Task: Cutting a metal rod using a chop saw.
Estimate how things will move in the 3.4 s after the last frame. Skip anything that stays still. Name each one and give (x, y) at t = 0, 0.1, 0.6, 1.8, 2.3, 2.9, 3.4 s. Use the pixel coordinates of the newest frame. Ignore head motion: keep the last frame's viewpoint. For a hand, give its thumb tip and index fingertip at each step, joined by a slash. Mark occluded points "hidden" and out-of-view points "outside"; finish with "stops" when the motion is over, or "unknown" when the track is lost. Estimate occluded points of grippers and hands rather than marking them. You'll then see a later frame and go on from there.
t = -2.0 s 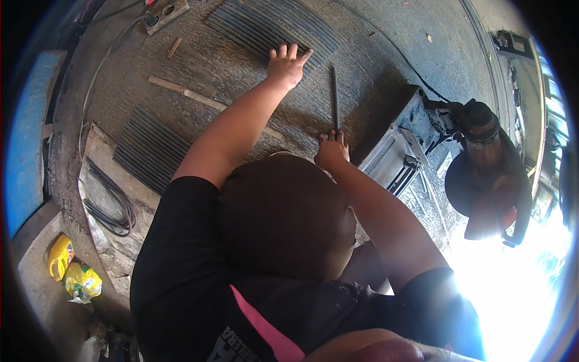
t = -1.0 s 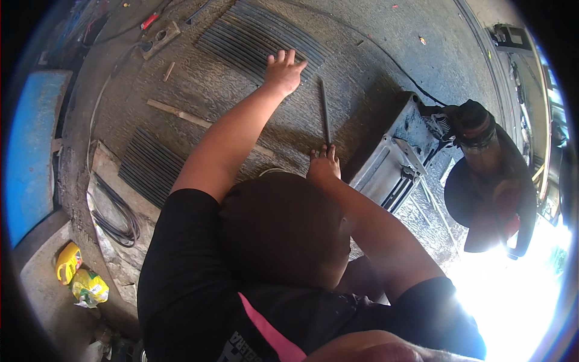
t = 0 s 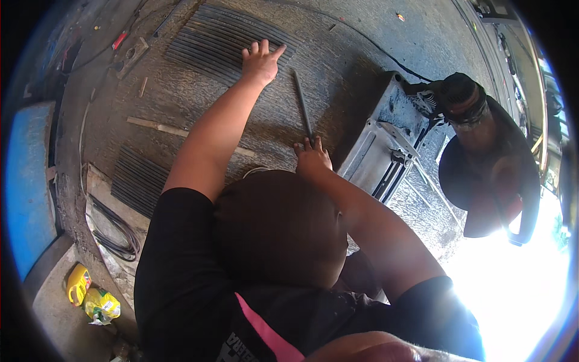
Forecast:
short metal rod: (303, 109) (303, 109) (302, 110) (324, 125) (324, 118) (429, 101) (368, 116)
left hand: (268, 60)/(285, 45) (270, 58)/(288, 43) (280, 78)/(286, 63) (304, 121)/(298, 123) (324, 97)/(326, 111) (426, 59)/(411, 58) (359, 97)/(358, 92)
right hand: (304, 163)/(298, 144) (305, 162)/(298, 144) (310, 140)/(310, 133) (320, 150)/(321, 146) (338, 146)/(341, 141) (398, 162)/(416, 142) (391, 182)/(391, 178)

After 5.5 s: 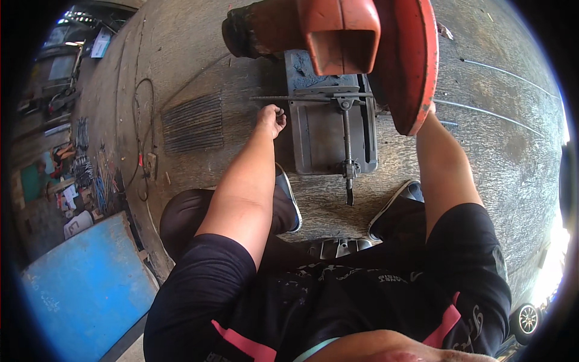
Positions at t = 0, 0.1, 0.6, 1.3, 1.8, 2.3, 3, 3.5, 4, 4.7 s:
short metal rod: (310, 98) (310, 98) (330, 95) (319, 97) (318, 97) (313, 95) (313, 96) (307, 97) (332, 92) (309, 95)
long metal rod: (457, 105) (447, 102) (453, 105) (448, 104) (435, 101) (430, 100) (431, 101) (424, 100) (449, 106) (438, 113)
left hand: (278, 107)/(278, 107) (264, 116)/(264, 113) (291, 104)/(291, 104) (293, 95)/(295, 99) (283, 94)/(286, 96) (271, 95)/(273, 94) (271, 95)/(274, 94) (264, 97)/(267, 97) (289, 89)/(291, 88) (268, 92)/(272, 92)
right hand: (408, 101)/(408, 100) (396, 100)/(392, 103) (410, 79)/(404, 82) (395, 107)/(397, 102) (391, 103)/(387, 94) (380, 100)/(379, 91) (382, 105)/(380, 94) (380, 103)/(377, 90) (395, 103)/(395, 91) (395, 10)/outside

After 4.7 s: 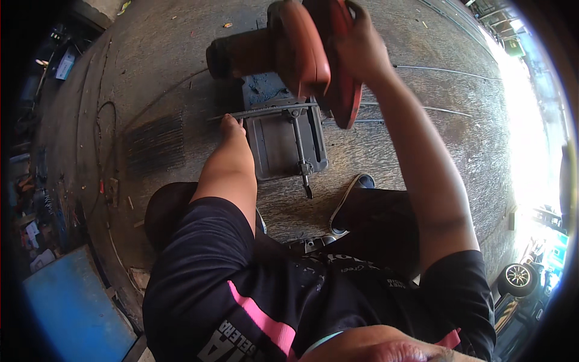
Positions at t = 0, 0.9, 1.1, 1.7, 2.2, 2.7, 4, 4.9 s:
short metal rod: (262, 111) hidden hidden hidden hidden (206, 141) (209, 160) (216, 164)
red chop saw: (299, 71) (301, 112) (297, 113) (298, 110) (284, 114) (293, 113) (300, 111) (300, 111)
left hand: (224, 114)/(226, 115) (240, 109)/(244, 110) (240, 108)/(245, 110) (226, 121)/(231, 127) (223, 121)/(225, 130) (213, 128)/(194, 129) (229, 145)/(223, 141) (292, 169)/(289, 172)
right hand: (335, 33)/(351, 6) (330, 141)/(353, 117) (329, 142)/(351, 115) (334, 139)/(359, 116) (321, 140)/(346, 114) (327, 127)/(351, 101) (244, 175)/(245, 173) (301, 187)/(301, 185)

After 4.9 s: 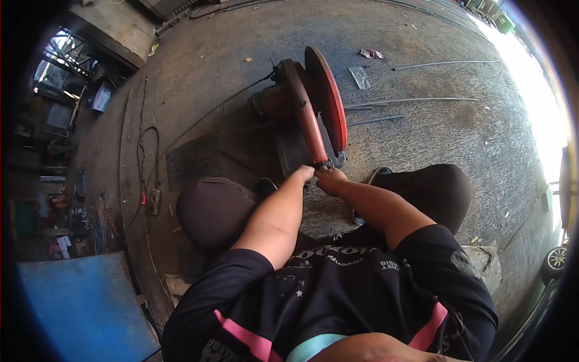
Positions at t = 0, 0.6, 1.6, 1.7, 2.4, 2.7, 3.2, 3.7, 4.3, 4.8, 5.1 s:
left hand: (314, 170)/(313, 175) (323, 162)/(328, 174) (321, 168)/(319, 173) (318, 168)/(316, 173) (321, 177)/(322, 182) (323, 173)/(319, 177) (318, 179)/(321, 179) (328, 176)/(328, 179) (320, 179)/(319, 177) (315, 176)/(322, 180) (308, 174)/(314, 173)
right hand: (323, 185)/(324, 183) (325, 180)/(336, 178) (322, 183)/(328, 179) (318, 181)/(325, 180) (321, 185)/(325, 184) (329, 184)/(337, 172) (319, 184)/(328, 183) (310, 181)/(308, 176) (323, 186)/(329, 181) (324, 189)/(327, 186) (319, 180)/(327, 175)

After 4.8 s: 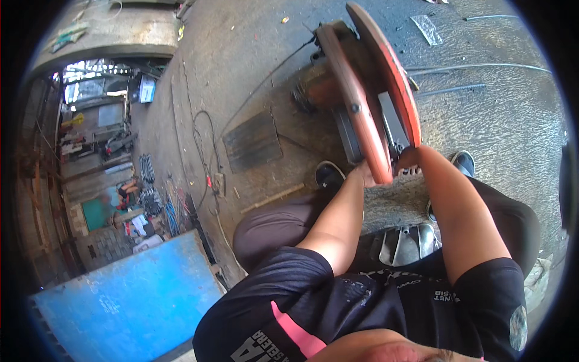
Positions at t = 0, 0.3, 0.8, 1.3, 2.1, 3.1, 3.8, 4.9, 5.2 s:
left hand: (384, 159)/(393, 163) (376, 156)/(384, 155) (371, 148)/(386, 150) (375, 147)/(382, 147) (378, 144)/(386, 148) (382, 149)/(380, 146) (397, 164)/(388, 162) (368, 116)/(365, 114) (370, 98)/(363, 106)
right hand: (393, 179)/(398, 173) (388, 166)/(398, 159) (393, 166)/(399, 161) (388, 166)/(393, 165) (397, 161)/(405, 166) (399, 162)/(396, 157) (404, 159)/(407, 156) (415, 153)/(421, 147) (396, 117)/(391, 98)

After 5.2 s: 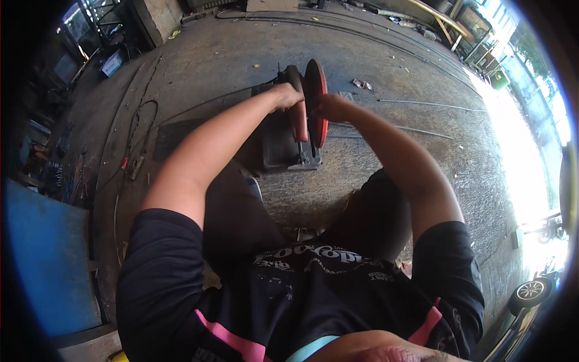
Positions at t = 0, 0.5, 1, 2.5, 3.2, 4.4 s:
red chop saw: (297, 107) (300, 102) (293, 93) (293, 105) stops
left hand: (302, 98)/(296, 104) (311, 109)/(302, 116) (303, 59)/(276, 57) (304, 110)/(287, 92) (307, 117)/(289, 100) (306, 119)/(305, 125)
right hand: (314, 112)/(313, 104) (312, 100)/(324, 94) (309, 73)/(314, 67) (309, 90)/(323, 90) (312, 90)/(322, 89) (314, 90)/(321, 87)

